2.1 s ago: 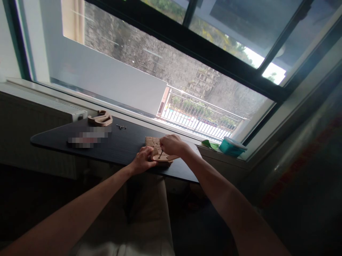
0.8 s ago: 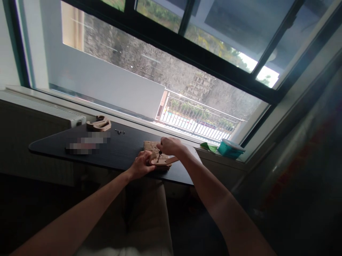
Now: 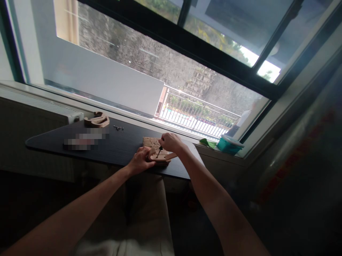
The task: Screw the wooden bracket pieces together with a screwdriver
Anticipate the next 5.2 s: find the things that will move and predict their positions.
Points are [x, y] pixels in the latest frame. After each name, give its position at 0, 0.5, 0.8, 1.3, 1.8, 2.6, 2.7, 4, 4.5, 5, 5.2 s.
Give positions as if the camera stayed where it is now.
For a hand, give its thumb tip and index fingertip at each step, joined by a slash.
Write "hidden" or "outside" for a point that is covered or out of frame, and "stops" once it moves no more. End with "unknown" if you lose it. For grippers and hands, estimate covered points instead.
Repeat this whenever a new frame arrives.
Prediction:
right hand: [159, 140]/[161, 142] [158, 143]/[157, 143] [159, 142]/[160, 141] [161, 146]/[159, 146] stops

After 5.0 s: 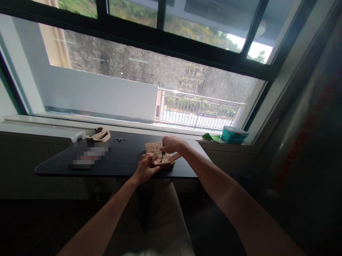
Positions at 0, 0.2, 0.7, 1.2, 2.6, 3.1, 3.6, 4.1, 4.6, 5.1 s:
small black-handled screwdriver: [163, 153] [163, 153] [161, 154] [162, 153] [163, 152] [161, 153] [166, 154] [183, 150] [182, 150] [181, 147]
right hand: [162, 150]/[163, 148] [162, 150]/[165, 147] [161, 151]/[160, 149] [160, 150]/[160, 148] [159, 144]/[162, 145] [160, 149]/[160, 150] [172, 155]/[169, 154] [177, 150]/[176, 154] [176, 150]/[176, 152] [174, 147]/[174, 150]

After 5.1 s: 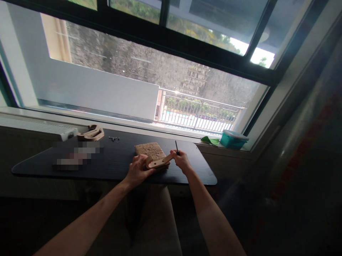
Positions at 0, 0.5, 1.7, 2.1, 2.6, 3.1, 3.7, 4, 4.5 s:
small black-handled screwdriver: [177, 151] [186, 159] [171, 156] [167, 154] [168, 146] [167, 147] [164, 135] [158, 136] [156, 137]
curved wooden bracket: [159, 163] [169, 159] [160, 157] [151, 155] [153, 146] stops
perforated cardboard block: [151, 154] [156, 170] [157, 178] [154, 177] [155, 155] [156, 146] [153, 143] stops
left hand: [153, 170]/[149, 164] [160, 165]/[162, 159] [158, 156]/[155, 159] [144, 155]/[138, 146] [149, 150]/[151, 145] [148, 153]/[149, 148] [150, 148]/[150, 147] stops
right hand: [170, 151]/[170, 154] [179, 160]/[177, 162] [165, 159]/[164, 159] [162, 155]/[162, 152] [162, 146]/[163, 147] [161, 147]/[161, 147] [166, 135]/[163, 137] [163, 135]/[164, 138] [158, 136]/[160, 139]

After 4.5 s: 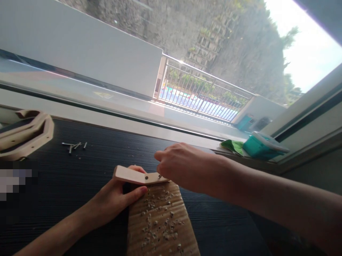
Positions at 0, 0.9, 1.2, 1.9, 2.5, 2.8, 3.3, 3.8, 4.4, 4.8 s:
small black-handled screwdriver: [162, 176] [160, 176] [159, 176] [162, 170] [164, 166] [165, 163] [166, 168] [165, 168] [164, 169] [160, 173]
left hand: [145, 188]/[145, 176] [142, 190]/[145, 178] [143, 187]/[143, 174] [142, 179]/[138, 175] [142, 179]/[138, 175] [141, 181]/[137, 177] stops
right hand: [167, 171]/[173, 181] [164, 175]/[169, 181] [168, 175]/[171, 181] [161, 175]/[162, 168] [164, 163]/[165, 169] [163, 165]/[163, 160] [167, 165]/[170, 170] [172, 166]/[173, 171] [169, 170]/[163, 173] [162, 163]/[165, 168]

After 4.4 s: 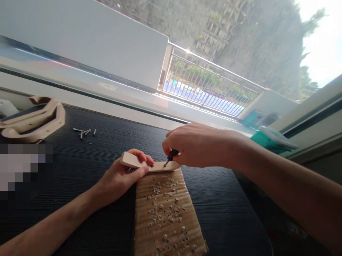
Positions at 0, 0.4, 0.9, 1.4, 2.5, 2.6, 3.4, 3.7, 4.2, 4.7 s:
small black-handled screwdriver: [172, 155] [167, 159] [169, 157] [172, 155] [186, 154] [187, 157] [186, 156] [195, 152] [191, 152] [190, 151]
curved wooden bracket: [153, 166] [152, 167] [153, 167] [153, 166] [155, 166] [154, 167] [158, 160] stops
perforated cardboard block: [166, 212] [166, 212] [166, 212] [166, 212] [167, 201] [167, 199] [172, 202] stops
left hand: [150, 167]/[144, 164] [149, 166]/[144, 163] [149, 166]/[144, 163] [149, 166]/[144, 163] [148, 184]/[152, 165] [147, 184]/[152, 163] [145, 162]/[136, 141] [115, 155]/[108, 138] [4, 110]/[6, 116] [51, 115]/[41, 121]
right hand: [177, 156]/[171, 159] [170, 150]/[172, 155] [174, 152]/[175, 157] [177, 157]/[170, 158] [180, 163]/[176, 157] [179, 165]/[176, 157] [179, 165]/[179, 161] [192, 154]/[183, 154] [188, 156]/[182, 159] [188, 155]/[182, 158]

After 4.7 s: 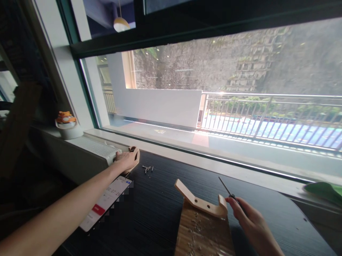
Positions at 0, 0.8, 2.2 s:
small black-handled screwdriver: [232, 196] [240, 191] [263, 218]
curved wooden bracket: [133, 162] [158, 155] hidden
left hand: [138, 157]/[134, 161] [156, 158]/[157, 159] unknown
right hand: [229, 200]/[225, 203] [238, 194]/[232, 196] [245, 218]/[231, 220]

